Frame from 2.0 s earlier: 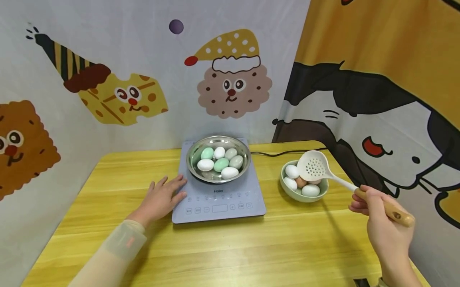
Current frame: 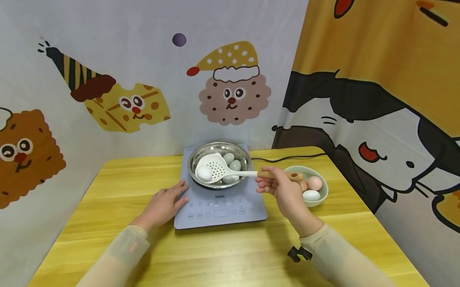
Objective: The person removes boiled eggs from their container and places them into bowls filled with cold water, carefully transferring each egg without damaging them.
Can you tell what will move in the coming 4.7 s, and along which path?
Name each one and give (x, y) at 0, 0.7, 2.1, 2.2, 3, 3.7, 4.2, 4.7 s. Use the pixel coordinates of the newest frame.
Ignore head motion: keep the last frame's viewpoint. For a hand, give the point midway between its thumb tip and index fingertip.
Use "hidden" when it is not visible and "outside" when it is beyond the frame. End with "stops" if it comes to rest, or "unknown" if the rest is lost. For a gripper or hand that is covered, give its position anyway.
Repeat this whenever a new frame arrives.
white slotted spoon with wooden handle: (244, 173) (287, 166) (349, 188) (350, 188) (349, 180) (302, 169) (230, 164) (233, 173)
white egg: (205, 173) (244, 157) (302, 171) (302, 171) (300, 171) (290, 180) stops
mint green egg: (208, 164) (208, 164) (208, 164) (208, 164) (208, 164) (208, 164) (208, 164) (204, 175)
right hand: (266, 168) (317, 162) (379, 188) (380, 188) (373, 179) (327, 174) (235, 173) (243, 177)

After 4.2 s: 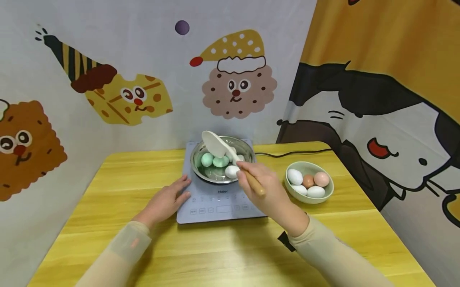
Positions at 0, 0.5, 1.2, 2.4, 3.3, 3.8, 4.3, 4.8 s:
white slotted spoon with wooden handle: (234, 159) (237, 169) (251, 174) (364, 181) (352, 178) (326, 164) (259, 162) (251, 168)
mint green egg: (207, 159) (207, 170) (210, 168) (315, 160) (311, 171) stops
white egg: (232, 171) (232, 171) (232, 171) (232, 171) (232, 171) (232, 171) (232, 171) (216, 175)
left hand: (190, 187) (186, 199) (185, 207) (185, 206) (186, 207) (184, 192) (190, 181) (189, 182)
right hand: (239, 169) (248, 173) (277, 169) (403, 183) (370, 185) (351, 182) (270, 175) (266, 176)

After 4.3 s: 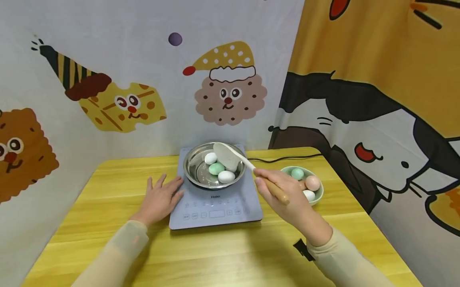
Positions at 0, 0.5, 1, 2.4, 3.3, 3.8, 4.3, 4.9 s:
white slotted spoon with wooden handle: (248, 164) (241, 171) (239, 172) (338, 211) (335, 213) (333, 202) (245, 154) (232, 173)
white egg: (226, 176) (209, 180) (200, 176) (280, 192) (292, 180) (299, 184) stops
mint green egg: (216, 168) (216, 168) (216, 168) (216, 168) (216, 168) (216, 168) (216, 168) (196, 171)
right hand: (259, 177) (256, 178) (257, 168) (375, 211) (380, 216) (370, 203) (262, 165) (246, 177)

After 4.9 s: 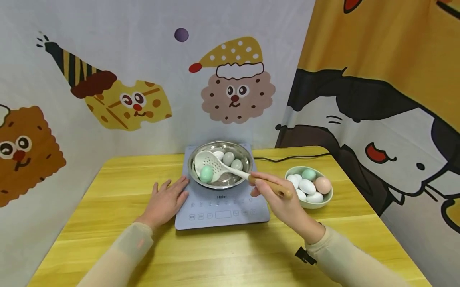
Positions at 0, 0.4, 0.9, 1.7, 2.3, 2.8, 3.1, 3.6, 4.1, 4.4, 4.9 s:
white slotted spoon with wooden handle: (240, 174) (250, 170) (313, 165) (358, 182) (358, 180) (355, 178) (356, 179) (357, 177) (356, 176) (358, 175) (259, 155)
mint green egg: (206, 174) (203, 164) (263, 153) (307, 164) (311, 165) (310, 164) (308, 163) (313, 164) (298, 171) stops
right hand: (255, 178) (274, 166) (341, 162) (390, 188) (388, 189) (385, 189) (385, 190) (385, 190) (383, 189) (385, 186) (271, 169)

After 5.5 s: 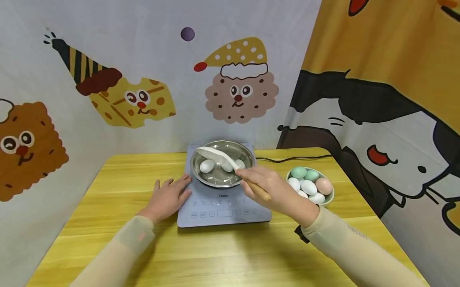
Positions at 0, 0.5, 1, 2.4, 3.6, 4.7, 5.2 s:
white slotted spoon with wooden handle: (232, 163) (250, 175) (254, 172) (341, 217) (267, 155) (253, 178) (298, 171)
white egg: (207, 166) (212, 175) (209, 165) (297, 182) hidden hidden (294, 182)
pale grey-green egg: (227, 166) (227, 166) (227, 166) (227, 166) (227, 166) (210, 173) (252, 160)
right hand: (240, 179) (267, 183) (281, 167) (380, 223) (280, 169) (277, 173) (329, 171)

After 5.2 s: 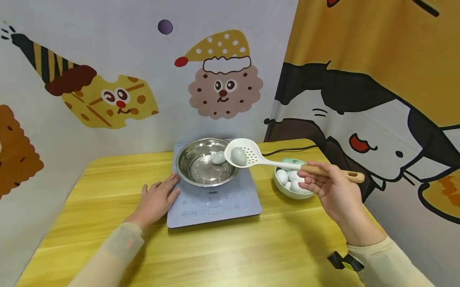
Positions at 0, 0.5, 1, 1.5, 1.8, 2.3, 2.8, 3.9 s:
white slotted spoon with wooden handle: (285, 165) (323, 196) (321, 202) (314, 202) (310, 192) (246, 153) (230, 166) (262, 160)
pale grey-green egg: (239, 156) (283, 174) (287, 174) (291, 172) stops
pale grey-green egg: (219, 158) (219, 158) (219, 158) (219, 158) (219, 158) (219, 158) (198, 164) (212, 150)
right hand: (315, 163) (354, 194) (352, 205) (346, 208) (341, 196) (256, 169) (242, 181) (291, 156)

